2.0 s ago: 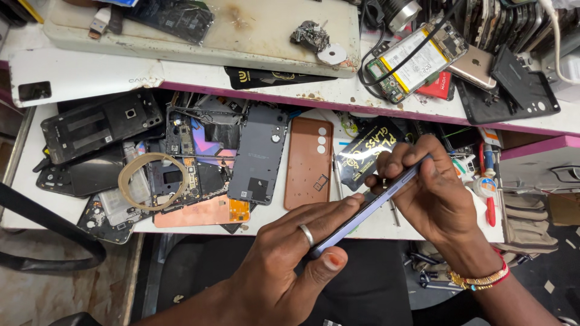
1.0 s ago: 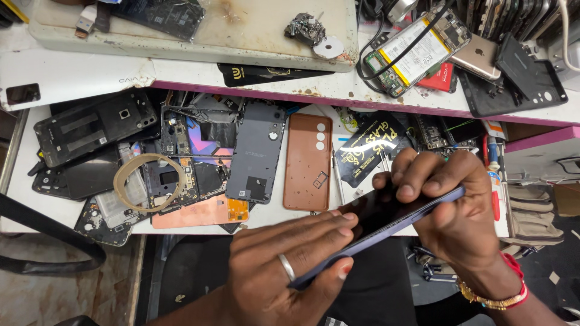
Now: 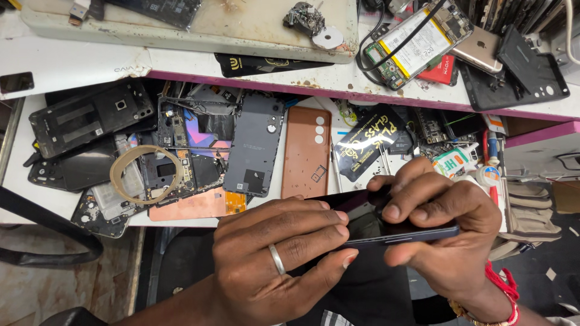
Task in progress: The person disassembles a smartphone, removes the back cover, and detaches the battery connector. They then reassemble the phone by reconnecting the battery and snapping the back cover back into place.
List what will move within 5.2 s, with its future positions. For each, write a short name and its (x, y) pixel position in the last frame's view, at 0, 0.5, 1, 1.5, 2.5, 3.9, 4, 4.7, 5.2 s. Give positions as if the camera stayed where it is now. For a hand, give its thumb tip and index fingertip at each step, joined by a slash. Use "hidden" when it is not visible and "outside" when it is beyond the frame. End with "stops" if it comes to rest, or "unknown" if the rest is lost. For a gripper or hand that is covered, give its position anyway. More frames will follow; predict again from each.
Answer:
purple-edged smartphone with exposed battery: (364, 222) (363, 222) (354, 216) (347, 233) (348, 250) (352, 212) (352, 213) (345, 196) (337, 184)
left hand: (355, 251)/(344, 231) (352, 247)/(344, 232) (332, 223)/(328, 207) (351, 242)/(339, 204) (348, 245)/(331, 226) (338, 226)/(333, 207) (337, 228)/(330, 209) (313, 202)/(311, 185) (294, 180)/(298, 171)
right hand: (396, 258)/(421, 224) (379, 248)/(420, 222) (409, 215)/(400, 203) (356, 194)/(360, 176) (391, 314)/(369, 252) (359, 234)/(370, 209) (360, 236)/(372, 214) (378, 220)/(388, 196) (416, 212)/(392, 189)

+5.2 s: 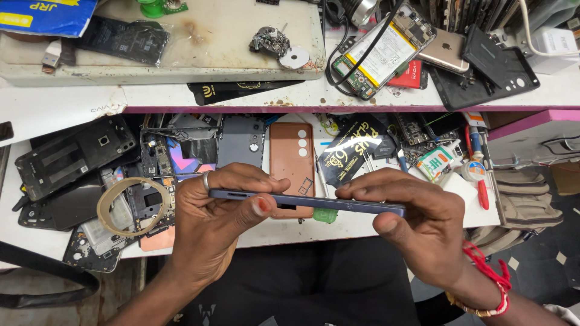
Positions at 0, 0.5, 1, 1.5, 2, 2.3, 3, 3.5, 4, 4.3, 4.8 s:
purple-edged smartphone with exposed battery: (306, 202) (313, 203) (311, 206) (316, 216) (321, 226) (322, 223) (300, 180) (327, 203) (327, 220) (328, 232) (324, 237)
left hand: (263, 203)/(267, 193) (266, 205)/(269, 197) (274, 217)/(270, 199) (286, 237)/(273, 220) (300, 258)/(278, 232) (303, 249)/(284, 221) (239, 161)/(261, 174) (306, 215)/(305, 202) (303, 231)/(309, 207) (294, 234)/(307, 212) (296, 236)/(312, 219)
right hand: (383, 222)/(363, 199) (391, 225)/(370, 202) (378, 226)/(367, 199) (384, 240)/(369, 219) (371, 256)/(372, 229) (363, 242)/(367, 216) (337, 181)/(338, 167) (342, 189)/(344, 169) (329, 236)/(325, 210) (337, 258)/(324, 223) (345, 260)/(329, 242)

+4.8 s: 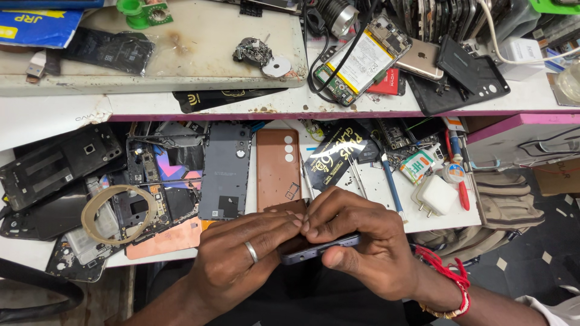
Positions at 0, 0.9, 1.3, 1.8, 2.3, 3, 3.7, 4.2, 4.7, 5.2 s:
purple-edged smartphone with exposed battery: (308, 240) (306, 242) (307, 240) (305, 235) (310, 239) (302, 230) (303, 196) (310, 188) (308, 177) (306, 228)
left hand: (283, 241)/(297, 224) (273, 243)/(297, 226) (285, 246)/(296, 226) (294, 245)/(299, 225) (285, 240)/(296, 229) (277, 230)/(278, 214) (270, 208)/(264, 198) (282, 209)/(278, 187) (242, 177)/(273, 178) (291, 217)/(308, 225)
right hand: (327, 261)/(313, 245) (351, 285)/(315, 248) (342, 294)/(312, 243) (332, 289)/(315, 246) (319, 235)/(314, 216) (330, 247)/(330, 210) (332, 210)/(337, 174) (343, 178)/(348, 153) (346, 167)/(341, 154) (333, 195)/(326, 165)

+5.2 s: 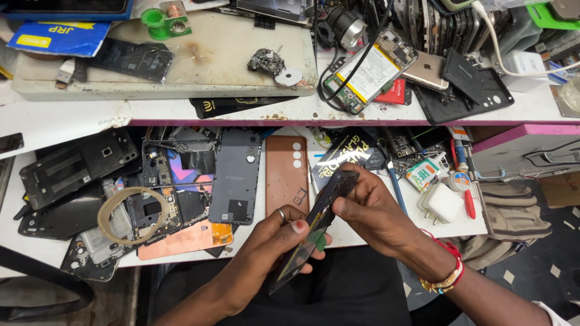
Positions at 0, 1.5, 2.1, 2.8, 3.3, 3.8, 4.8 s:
purple-edged smartphone with exposed battery: (313, 231) (283, 215) (280, 207) (286, 201) (275, 225) (245, 198) (256, 214)
left hand: (299, 220)/(314, 229) (316, 244)/(262, 188) (305, 243)/(243, 172) (270, 199)/(257, 172) (237, 185)/(300, 196) (200, 154)/(264, 166) (215, 161)/(284, 181)
right hand: (339, 200)/(332, 171) (311, 211)/(280, 196) (309, 210)/(284, 193) (317, 193)/(290, 179) (301, 227)/(295, 195) (351, 152)/(353, 153) (317, 180)/(326, 183)

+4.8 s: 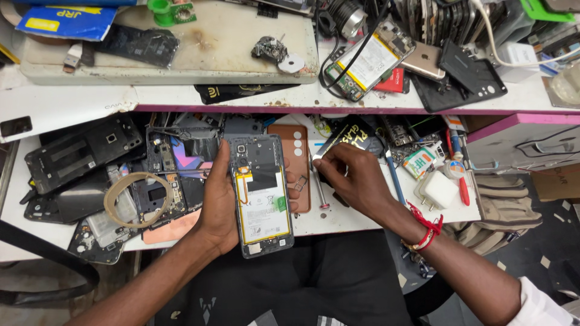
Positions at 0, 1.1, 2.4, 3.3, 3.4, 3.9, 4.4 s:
purple-edged smartphone with exposed battery: (260, 196) (274, 228) (264, 222) (279, 234) (281, 234) (272, 226) (332, 183)
metal tweezers: hidden hidden (371, 176) (359, 139) (360, 137) (318, 211) (359, 173)
left hand: (220, 142)/(287, 164) (230, 162)/(299, 182) (219, 161)/(277, 183) (233, 172)/(310, 191) (234, 172)/(309, 192) (222, 171)/(277, 185) (245, 181)/(276, 201)
right hand: (319, 165)/(327, 168) (330, 152)/(333, 155) (364, 171)/(376, 172) (357, 144)/(369, 150) (355, 145)/(361, 149) (301, 233)/(300, 238) (352, 194)/(342, 185)

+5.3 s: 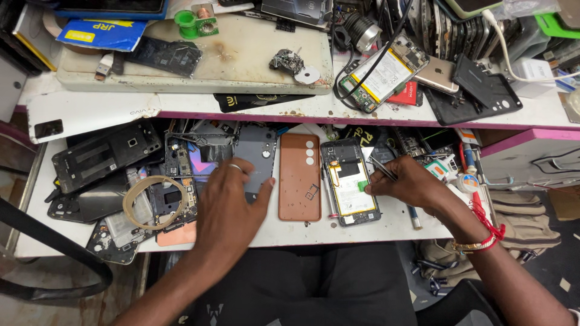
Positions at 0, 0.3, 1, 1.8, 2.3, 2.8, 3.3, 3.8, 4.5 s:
grey phone back cover: (255, 165) (253, 169) (259, 166) (303, 199) (310, 220) (331, 263) (331, 300) (315, 295) (321, 284)
metal tweezers: (383, 169) (379, 166) (381, 161) (350, 196) (386, 210) (407, 196) (395, 212) (345, 255) (338, 256)
left hand: (270, 186)/(250, 177) (262, 189)/(227, 152) (254, 179)/(237, 156) (291, 204)/(283, 196) (293, 224)/(281, 214) (309, 246)/(309, 226) (303, 234)/(364, 244) (291, 233)/(344, 230) (286, 214)/(346, 225)
right hand: (368, 192)/(369, 190) (366, 190)/(370, 191) (365, 180)/(383, 181) (329, 212)/(327, 208) (355, 215)/(355, 229) (376, 204)/(372, 189) (367, 228)/(369, 196) (351, 274)/(331, 250) (339, 277)/(315, 249)

